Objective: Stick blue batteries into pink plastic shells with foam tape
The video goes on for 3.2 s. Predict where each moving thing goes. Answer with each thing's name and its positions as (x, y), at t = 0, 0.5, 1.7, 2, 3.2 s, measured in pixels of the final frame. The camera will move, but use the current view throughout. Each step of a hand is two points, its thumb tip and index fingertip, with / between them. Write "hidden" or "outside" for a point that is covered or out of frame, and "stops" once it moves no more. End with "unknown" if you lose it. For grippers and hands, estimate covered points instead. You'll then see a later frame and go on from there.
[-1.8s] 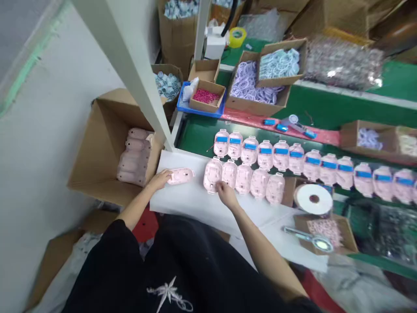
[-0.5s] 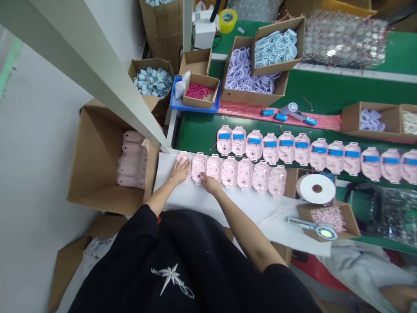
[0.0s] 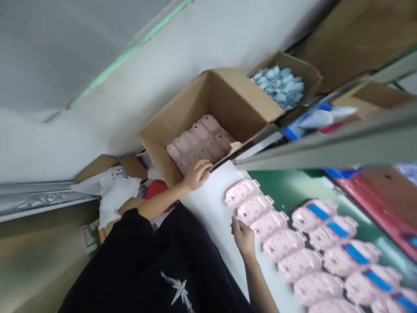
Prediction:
pink plastic shell: hidden hidden (224, 190) (224, 185) (226, 170)
pink plastic shell: hidden hidden (227, 236) (220, 243) (228, 255)
left hand: (210, 173)/(213, 166) (207, 130)/(211, 129) (210, 188)/(217, 192) unknown

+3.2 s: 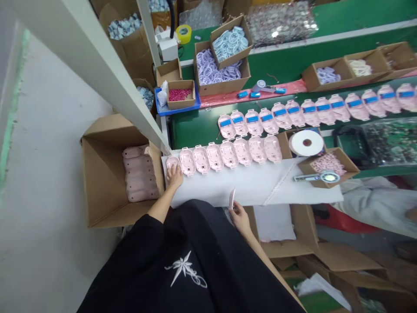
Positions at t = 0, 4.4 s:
pink plastic shell: (232, 202) (285, 180)
right hand: (230, 208)/(232, 202) (208, 188)/(205, 184)

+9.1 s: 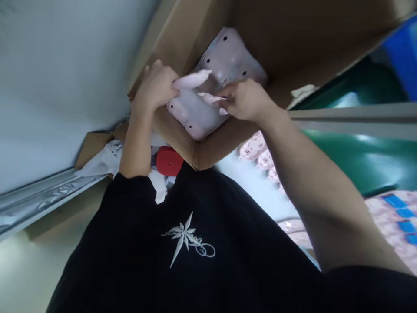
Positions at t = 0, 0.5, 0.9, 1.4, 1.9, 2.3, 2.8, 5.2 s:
pink plastic shell: (192, 80) (247, 193) (259, 185) (256, 180) (251, 171) (260, 181) (265, 182) hidden
pink plastic shell: (212, 99) (320, 224) (277, 195) (272, 189) (273, 192) (271, 192) stops
pink plastic shell: (220, 106) (284, 220) (283, 203) (283, 203) (283, 203) (283, 203) (284, 202) hidden
left hand: (181, 91)/(175, 82) (235, 190)/(242, 194) (249, 181)/(257, 183) (243, 180)/(252, 180) (247, 181)/(251, 172) (256, 190)/(264, 181) (259, 196)/(268, 188) (195, 118)/(193, 119)
right hand: (212, 101)/(219, 99) (321, 237)/(316, 228) (267, 209)/(264, 202) (261, 203)/(261, 196) (254, 199)/(256, 194) (255, 202)/(256, 196) (264, 209)/(273, 202) (223, 80)/(232, 79)

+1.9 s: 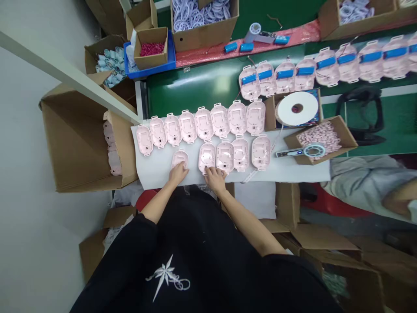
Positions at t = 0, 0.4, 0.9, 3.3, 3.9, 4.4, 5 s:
pink plastic shell: (179, 163) (191, 161) (191, 159) hidden hidden (190, 163) (190, 163)
pink plastic shell: hidden hidden hidden hidden hidden (86, 138) (172, 163)
pink plastic shell: hidden hidden hidden hidden hidden (68, 148) (166, 171)
pink plastic shell: hidden hidden hidden hidden (107, 172) (54, 195) (117, 193)
pink plastic shell: hidden hidden hidden hidden (125, 167) (93, 176) (160, 195)
left hand: (186, 170)/(183, 163) (199, 169)/(198, 158) (204, 170)/(203, 159) (139, 168)/(139, 169) (119, 166)/(122, 168) (64, 192)/(73, 188) (132, 195)/(138, 196)
right hand: (206, 176)/(205, 171) (211, 177)/(209, 172) (225, 174)/(224, 163) (130, 140)/(135, 135) (133, 145)/(135, 143) (82, 145)/(89, 138) (181, 177)/(175, 177)

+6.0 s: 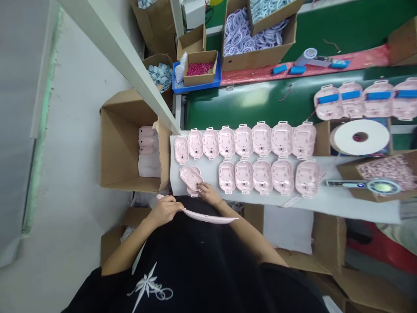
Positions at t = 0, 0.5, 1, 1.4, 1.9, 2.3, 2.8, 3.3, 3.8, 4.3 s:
pink plastic shell: (191, 178) (210, 177) stops
pink plastic shell: (193, 185) (195, 180) (195, 180) (192, 180) (190, 176) stops
pink plastic shell: (164, 198) (171, 203) (171, 196) (166, 200) (170, 197) (180, 189) (167, 200) (183, 185) (177, 181) hidden
pink plastic shell: (208, 218) (215, 214) (215, 211) (210, 213) (215, 224) (222, 219) (227, 212) (226, 213) (229, 215) (234, 209)
left hand: (180, 206)/(184, 208) (188, 210)/(191, 210) (188, 203)/(191, 205) (180, 207)/(185, 207) (178, 209)/(184, 210) (185, 201)/(190, 201) (155, 173)/(158, 182) (182, 186)/(180, 182) (177, 181)/(175, 174) unknown
right hand: (198, 192)/(196, 193) (209, 200)/(206, 196) (208, 199)/(203, 193) (193, 195)/(187, 182) (192, 187)/(192, 180) (205, 208)/(200, 199) (211, 198)/(209, 190) (211, 201)/(211, 194) (216, 200)/(213, 191) (231, 195)/(230, 190)

